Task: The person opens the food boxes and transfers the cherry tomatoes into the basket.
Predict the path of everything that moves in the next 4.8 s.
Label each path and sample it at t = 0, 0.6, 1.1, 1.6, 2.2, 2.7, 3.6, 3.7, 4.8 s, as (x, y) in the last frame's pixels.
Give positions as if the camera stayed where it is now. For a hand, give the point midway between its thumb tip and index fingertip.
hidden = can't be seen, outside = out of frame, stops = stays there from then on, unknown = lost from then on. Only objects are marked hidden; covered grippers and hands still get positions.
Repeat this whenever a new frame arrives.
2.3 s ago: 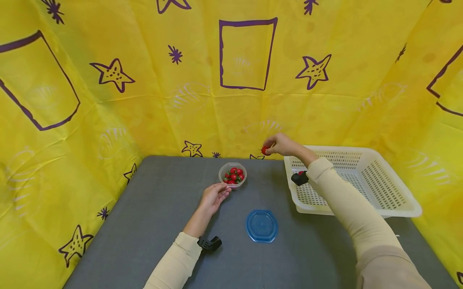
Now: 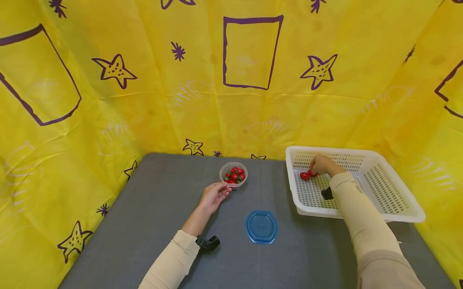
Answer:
right hand: (313, 173) (312, 166) (295, 152) (270, 151) (245, 162) (235, 171) (234, 174) (235, 174) (240, 167)

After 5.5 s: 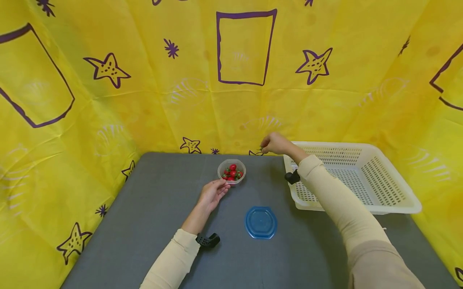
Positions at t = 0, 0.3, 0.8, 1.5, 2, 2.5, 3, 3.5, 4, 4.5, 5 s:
small red cherry tomato: (263, 149) (274, 144) (293, 142) (308, 149) (318, 158) (320, 165) stops
right hand: (259, 150) (270, 146) (289, 143) (305, 151) (315, 159) (320, 167) (319, 170) (318, 162) (303, 150) (277, 148) (254, 152)

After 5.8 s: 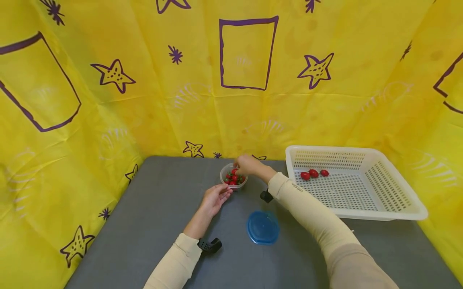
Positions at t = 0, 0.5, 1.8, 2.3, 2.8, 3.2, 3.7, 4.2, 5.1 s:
red cherry tomato: (234, 177) hidden hidden (234, 172) (237, 166) (241, 163) (251, 157) (267, 152) (300, 149)
right hand: (232, 172) (232, 179) (231, 180) (232, 176) (232, 171) (237, 166) (248, 158) (264, 154) (299, 149)

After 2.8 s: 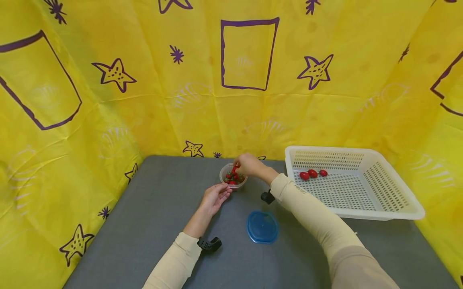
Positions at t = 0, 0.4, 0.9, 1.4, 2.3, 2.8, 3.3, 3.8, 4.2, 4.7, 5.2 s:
red cherry tomato: (237, 165) (241, 162) (251, 157) (266, 152) (300, 149) (317, 154) (327, 164) (333, 174) (335, 177) stops
right hand: (232, 171) (237, 165) (248, 158) (264, 154) (299, 149) (316, 154) (326, 165) (333, 174) (335, 178) (330, 170) (313, 156)

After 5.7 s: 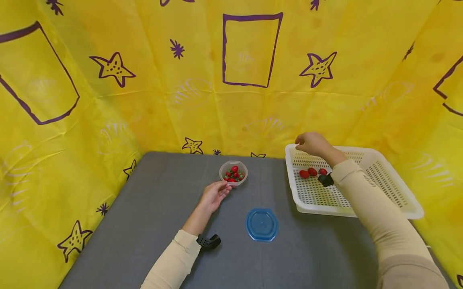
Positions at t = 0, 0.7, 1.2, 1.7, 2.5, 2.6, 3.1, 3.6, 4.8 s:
right hand: (295, 146) (262, 145) (245, 153) (237, 157) (230, 167) (230, 168) (230, 172) stops

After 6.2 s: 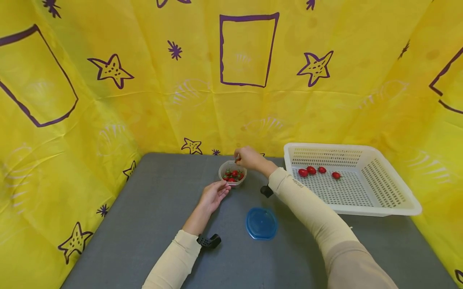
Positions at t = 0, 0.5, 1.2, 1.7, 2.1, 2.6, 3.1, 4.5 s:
red cherry tomato: (238, 157) (245, 152) (260, 143) (277, 137) (290, 136) (305, 142) (316, 153) (321, 176)
right hand: (232, 161) (238, 157) (254, 147) (271, 140) (285, 140) (300, 147) (312, 158) (318, 174)

